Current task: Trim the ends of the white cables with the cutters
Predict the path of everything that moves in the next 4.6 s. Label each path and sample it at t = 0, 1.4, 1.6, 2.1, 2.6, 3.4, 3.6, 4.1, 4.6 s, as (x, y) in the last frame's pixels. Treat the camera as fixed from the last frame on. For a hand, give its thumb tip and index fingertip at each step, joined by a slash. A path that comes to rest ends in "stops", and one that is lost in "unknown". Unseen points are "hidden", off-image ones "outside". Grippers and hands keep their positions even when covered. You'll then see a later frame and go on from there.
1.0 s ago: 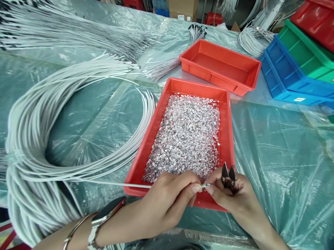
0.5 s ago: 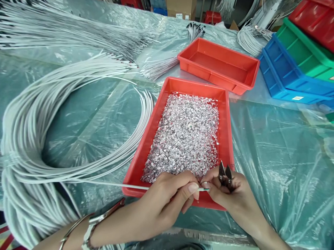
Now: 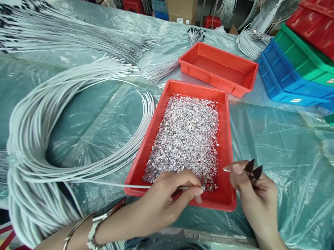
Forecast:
small metal cutters: (252, 174) hidden (238, 163) (241, 168) (233, 179) (217, 182) (213, 180) (212, 179) (212, 182)
white cable: hidden hidden hidden (85, 174) (107, 189) (110, 187) (110, 186) (113, 186) (115, 191)
left hand: (199, 188)/(199, 199) (56, 191)/(62, 186) (147, 148)/(145, 147) (141, 132)/(143, 137) (211, 176)/(201, 190) (207, 179)/(199, 194) (206, 180)/(196, 195) (205, 180)/(200, 193) (203, 183)/(205, 194)

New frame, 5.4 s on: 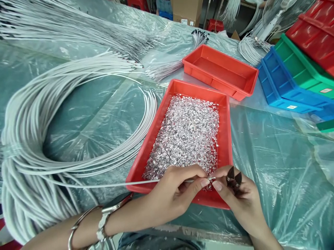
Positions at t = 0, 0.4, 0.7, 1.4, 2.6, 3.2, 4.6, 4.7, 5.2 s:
small metal cutters: (233, 181) (235, 181) (235, 181) (234, 179) (234, 183) (233, 180) (231, 164) stops
white cable: (123, 184) (125, 184) (125, 183) (129, 181) (133, 179) (130, 181) hidden hidden hidden
left hand: (205, 180)/(203, 192) (206, 181)/(206, 194) (206, 180)/(204, 192) (206, 183)/(203, 193) (209, 187)/(198, 203) (213, 204)/(204, 211) unknown
right hand: (210, 181)/(210, 181) (210, 180)/(210, 184) (210, 179)/(210, 184) (212, 181)/(213, 185) (212, 186)/(212, 189) (213, 177)/(212, 184) (215, 162)/(215, 159) (216, 164)/(216, 159) (217, 162)/(217, 162)

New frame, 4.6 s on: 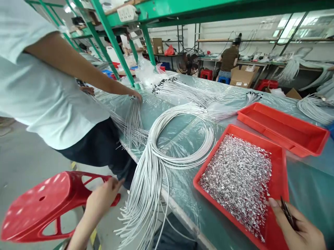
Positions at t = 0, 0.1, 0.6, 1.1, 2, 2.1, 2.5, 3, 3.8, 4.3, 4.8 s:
small metal cutters: (288, 214) (289, 215) (288, 213) (290, 217) (273, 214) (273, 214) (269, 210) (268, 210) (265, 209) (292, 223) (291, 221)
white cable: hidden hidden hidden (182, 170) (201, 171) (201, 171) (201, 171) (205, 171) (207, 171) (205, 173) (205, 173)
right hand: (267, 203)/(266, 202) (268, 204)/(266, 202) (269, 200)/(268, 205) (271, 202)/(271, 213) (269, 214)/(260, 217) (270, 212)/(260, 217) (268, 209)/(256, 214) (267, 210)/(256, 208) (265, 206)/(257, 205) (263, 213)/(265, 215) (265, 218)/(270, 222)

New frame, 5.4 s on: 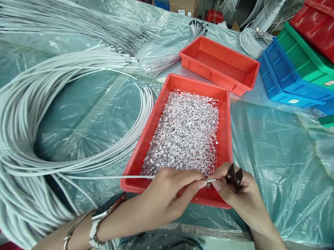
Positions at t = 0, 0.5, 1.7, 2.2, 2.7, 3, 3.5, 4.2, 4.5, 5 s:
small metal cutters: (234, 178) (233, 179) (239, 163) (239, 164) (239, 164) (237, 165) (239, 164) (232, 175) (221, 184) (214, 177)
white cable: (120, 177) (122, 176) (110, 183) hidden hidden hidden hidden hidden hidden hidden
white cable: hidden hidden hidden hidden hidden hidden (83, 173) (95, 185) (100, 180) (103, 176)
left hand: (201, 182)/(202, 192) (200, 187)/(199, 194) (201, 195)/(202, 200) unknown
right hand: (210, 180)/(210, 186) (209, 182)/(211, 189) (217, 160)/(228, 173) unknown

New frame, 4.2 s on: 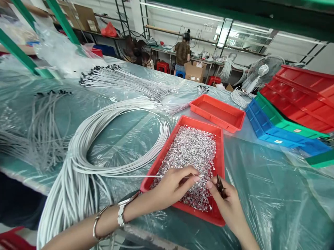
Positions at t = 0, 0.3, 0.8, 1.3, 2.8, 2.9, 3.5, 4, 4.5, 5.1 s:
small metal cutters: (221, 187) (213, 194) (208, 188) (206, 187) (220, 187) (220, 186) (218, 184) (219, 185) (221, 187) (221, 188)
white cable: (136, 176) (139, 174) (139, 173) (141, 173) (144, 171) (146, 171) (147, 171) stops
left hand: (198, 176)/(198, 180) (199, 183)/(199, 186) (198, 184)/(198, 189) (199, 187)/(197, 192) (196, 188)/(196, 195) (197, 189)/(195, 197) (198, 190)/(196, 198) (197, 191)/(197, 198) (198, 190)/(197, 197) (199, 192)/(196, 198)
right hand: (207, 181)/(214, 194) (199, 191)/(200, 198) (207, 186)/(205, 201) (204, 184)/(200, 200) (206, 186)/(204, 188) (204, 185)/(203, 190) (202, 188)/(204, 192) (201, 191)/(203, 190) (202, 191)/(202, 192) (201, 192)/(202, 195)

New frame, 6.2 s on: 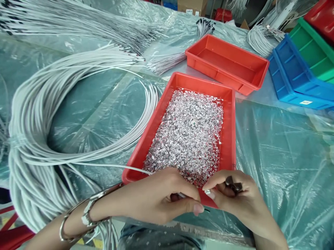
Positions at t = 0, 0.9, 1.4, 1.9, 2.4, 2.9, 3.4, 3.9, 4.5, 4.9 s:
small metal cutters: (233, 186) (227, 180) (211, 175) (208, 174) (208, 175) (205, 175) (207, 174) (234, 191) (232, 195) (209, 175)
white cable: (121, 166) (113, 171) (113, 171) (114, 171) stops
left hand: (200, 207)/(200, 225) (198, 174)/(199, 181) (196, 175)/(192, 185) (197, 176)/(193, 185) (197, 176)/(192, 186) (197, 178)/(190, 187) (196, 179)/(191, 187) (195, 179)/(189, 189) (196, 182)/(191, 191) (197, 180)/(187, 189)
right hand: (206, 190)/(202, 198) (214, 177)/(213, 172) (208, 175)/(198, 177) (208, 173)/(199, 181) (208, 174)/(197, 181) (206, 171)/(191, 177) (208, 172)/(198, 177) (208, 177)/(209, 176) (207, 178)/(209, 178) (210, 174)/(200, 176)

